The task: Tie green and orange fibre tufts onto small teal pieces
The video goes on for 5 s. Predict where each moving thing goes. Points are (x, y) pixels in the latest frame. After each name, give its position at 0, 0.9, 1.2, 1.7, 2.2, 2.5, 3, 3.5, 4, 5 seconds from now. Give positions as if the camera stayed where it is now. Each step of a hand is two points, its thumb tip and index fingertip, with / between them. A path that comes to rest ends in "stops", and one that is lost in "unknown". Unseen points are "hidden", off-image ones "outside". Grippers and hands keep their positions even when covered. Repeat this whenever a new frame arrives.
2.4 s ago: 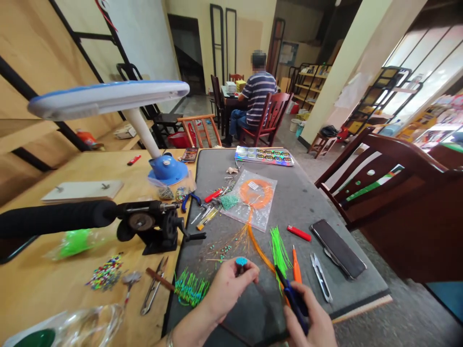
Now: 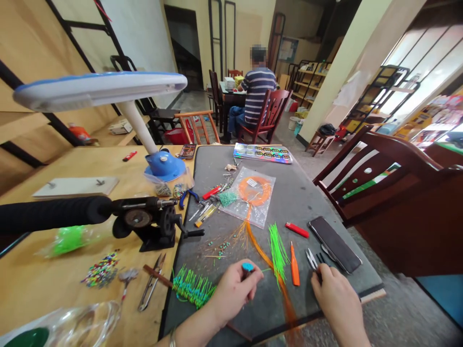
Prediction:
small teal-topped piece: (247, 268) (243, 262) (244, 263) (242, 262) (238, 258) (232, 255) (239, 265) (240, 265) (240, 264) (235, 260)
blue-handled long pliers: (320, 264) (337, 281) stops
silver thread snips: (312, 260) (259, 272) (261, 271) (291, 264) (300, 267) (305, 268) (313, 270) stops
red lighter: (297, 229) (297, 229) (297, 229) (297, 229) (297, 229) (292, 221) (265, 267) (263, 266) (263, 266) hidden
left hand: (265, 270)/(259, 280) (261, 264)/(255, 272) (260, 265)/(257, 272) (257, 266)/(254, 274) (254, 260)/(251, 269) (248, 255)/(246, 263) (250, 262)/(252, 267) (249, 263)/(252, 267) (249, 262)/(252, 267) (251, 261)/(249, 258)
right hand: (316, 271)/(317, 276) (262, 279)/(259, 280) (264, 276)/(261, 284) (288, 268)/(287, 269) (303, 241)/(299, 235) (289, 226)/(286, 228) (263, 246)/(259, 275) (262, 246)/(258, 275) (262, 245)/(258, 275) (282, 241)/(281, 229)

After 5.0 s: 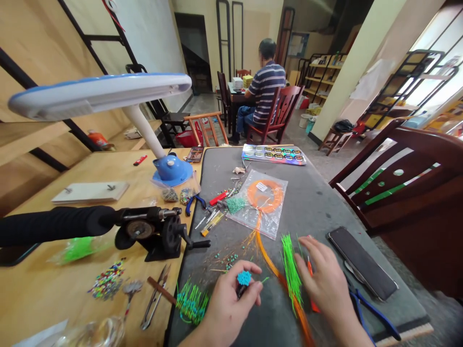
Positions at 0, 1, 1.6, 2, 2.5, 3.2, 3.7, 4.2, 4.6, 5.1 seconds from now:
small teal-topped piece: (244, 280) (247, 280) (247, 281) (252, 287) (252, 293) (234, 337) (237, 338) (235, 343) outside (283, 298)
thin green-tipped strand: (265, 280) (267, 286) (264, 287) (267, 296) (270, 304) hidden hidden (252, 336) hidden hidden
left hand: (261, 282)/(260, 277) (261, 286)/(263, 286) (264, 288)/(263, 288) (263, 297)/(262, 301) (265, 305)/(267, 307) (231, 339)/(242, 339) (235, 342)/(242, 339) (236, 346)/(238, 345) outside/(232, 340) (276, 296)/(282, 294)
right hand: (297, 257)/(296, 242) (276, 289)/(271, 290) (269, 287)/(266, 291) (275, 296)/(268, 298) (276, 304)/(271, 308) (279, 333)/(268, 343) (264, 333)/(255, 342) outside outside (320, 321)/(311, 316)

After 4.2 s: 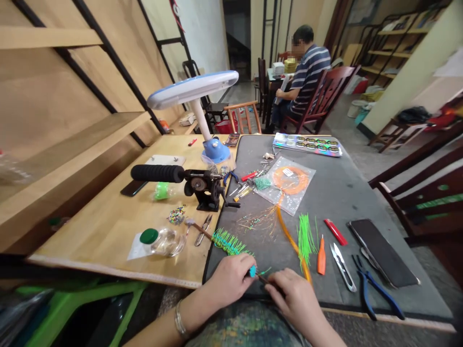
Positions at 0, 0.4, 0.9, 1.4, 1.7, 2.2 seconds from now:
small teal-topped piece: (252, 272) (241, 270) (293, 258) (285, 252) (287, 241) (284, 240)
left hand: (253, 273)/(254, 273) (238, 268)/(251, 267) (288, 255)/(293, 256) (291, 258)/(293, 262) (304, 252)/(301, 253) (307, 252)/(299, 255)
right hand: (271, 283)/(271, 285) (278, 291)/(273, 290) (323, 279)/(316, 276) (318, 231)/(317, 237) (310, 235)/(309, 243) (320, 242)/(319, 246)

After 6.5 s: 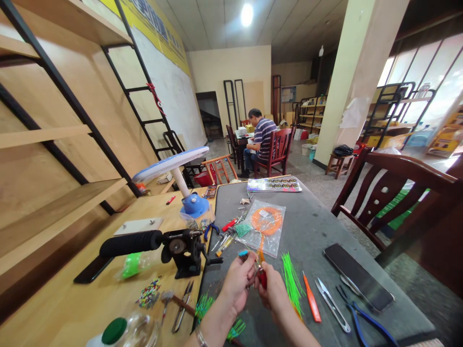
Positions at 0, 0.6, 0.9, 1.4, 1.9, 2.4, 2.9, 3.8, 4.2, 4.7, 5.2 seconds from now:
small teal-topped piece: (244, 254) (245, 264) (240, 280) (249, 291) (267, 285) (252, 275) (249, 310) (251, 288) (247, 292) (239, 294) (235, 290)
red lighter: (263, 278) (309, 259) (320, 274) stops
thin green-tipped strand: hidden (254, 256) (247, 269) (256, 278) (258, 268) (259, 259) (261, 290) (260, 279) (254, 282) (245, 277) (242, 281)
left hand: (256, 251)/(255, 260) (260, 264)/(257, 269) (256, 282)/(253, 290) (265, 297)/(263, 305) (278, 292)/(280, 292) (266, 280)/(264, 287) (265, 321)/(262, 328) (270, 294)/(268, 303) (265, 296)/(263, 306) (256, 293)/(254, 304) (251, 297)/(251, 292)
right hand: (266, 260)/(254, 285) (310, 260)/(314, 263) (291, 287)/(291, 288) (284, 300)/(284, 306) (282, 289)/(282, 295) (294, 303)/(293, 306) outside (285, 301)/(285, 304) (265, 289)/(266, 296) (261, 282)/(263, 293) (253, 299)/(260, 312)

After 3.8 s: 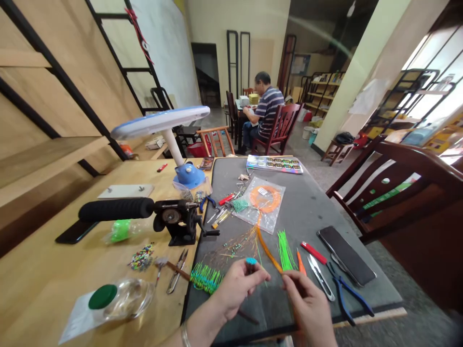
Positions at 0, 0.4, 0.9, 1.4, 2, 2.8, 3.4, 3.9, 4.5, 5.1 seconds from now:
small teal-topped piece: (250, 262) (246, 266) (237, 267) (233, 262) (229, 260) (229, 257) (229, 257) (230, 259) (227, 255) (228, 254)
thin green-tipped strand: (259, 254) (254, 257) (244, 252) (240, 255) hidden hidden hidden hidden (233, 243) (233, 239)
left hand: (269, 270)/(266, 277) (265, 271)/(260, 278) (255, 268)/(251, 276) (250, 271)/(248, 265) (244, 266)/(244, 261) (245, 265)/(244, 260) (246, 265)/(244, 260) (246, 264)/(245, 261) (245, 258)/(240, 257) (246, 257)/(242, 253)
right hand: (284, 276)/(280, 277) (264, 264)/(263, 269) (261, 259)/(260, 267) (251, 272)/(256, 282) (244, 276)/(243, 290) (238, 276)/(242, 287) (240, 275)/(242, 287) (242, 272)/(242, 288) (242, 271)/(241, 276) (240, 271)/(242, 272)

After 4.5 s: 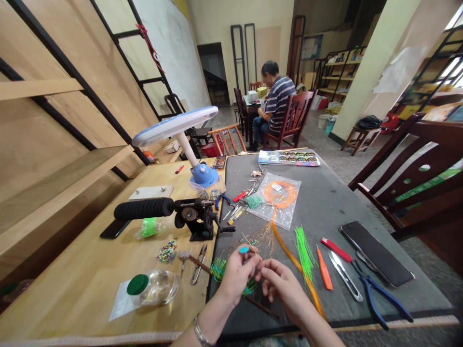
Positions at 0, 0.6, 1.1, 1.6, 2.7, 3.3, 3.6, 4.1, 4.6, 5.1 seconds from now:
small teal-topped piece: (244, 251) (245, 250) (244, 246) (244, 242) (250, 238) (253, 240) (264, 256) (263, 248) (268, 254) (267, 255)
thin green-tipped strand: (250, 239) (249, 235) (247, 231) (247, 226) (251, 222) (254, 224) hidden hidden hidden hidden
left hand: (262, 254)/(257, 253) (263, 253)/(259, 250) (261, 249)/(257, 245) (260, 245)/(257, 241) (263, 241)/(261, 238) (265, 243)/(264, 240) (273, 262)/(276, 260) (277, 254)/(276, 249) (281, 257)/(281, 261) (280, 258)/(280, 261)
right hand: (260, 267)/(259, 271) (258, 267)/(260, 268) (256, 265)/(260, 268) (258, 262)/(262, 266) (262, 254)/(263, 254) (264, 253)/(266, 256) (273, 231)/(270, 235) (279, 242)/(275, 243) (290, 260)/(288, 242) (288, 260)/(285, 246)

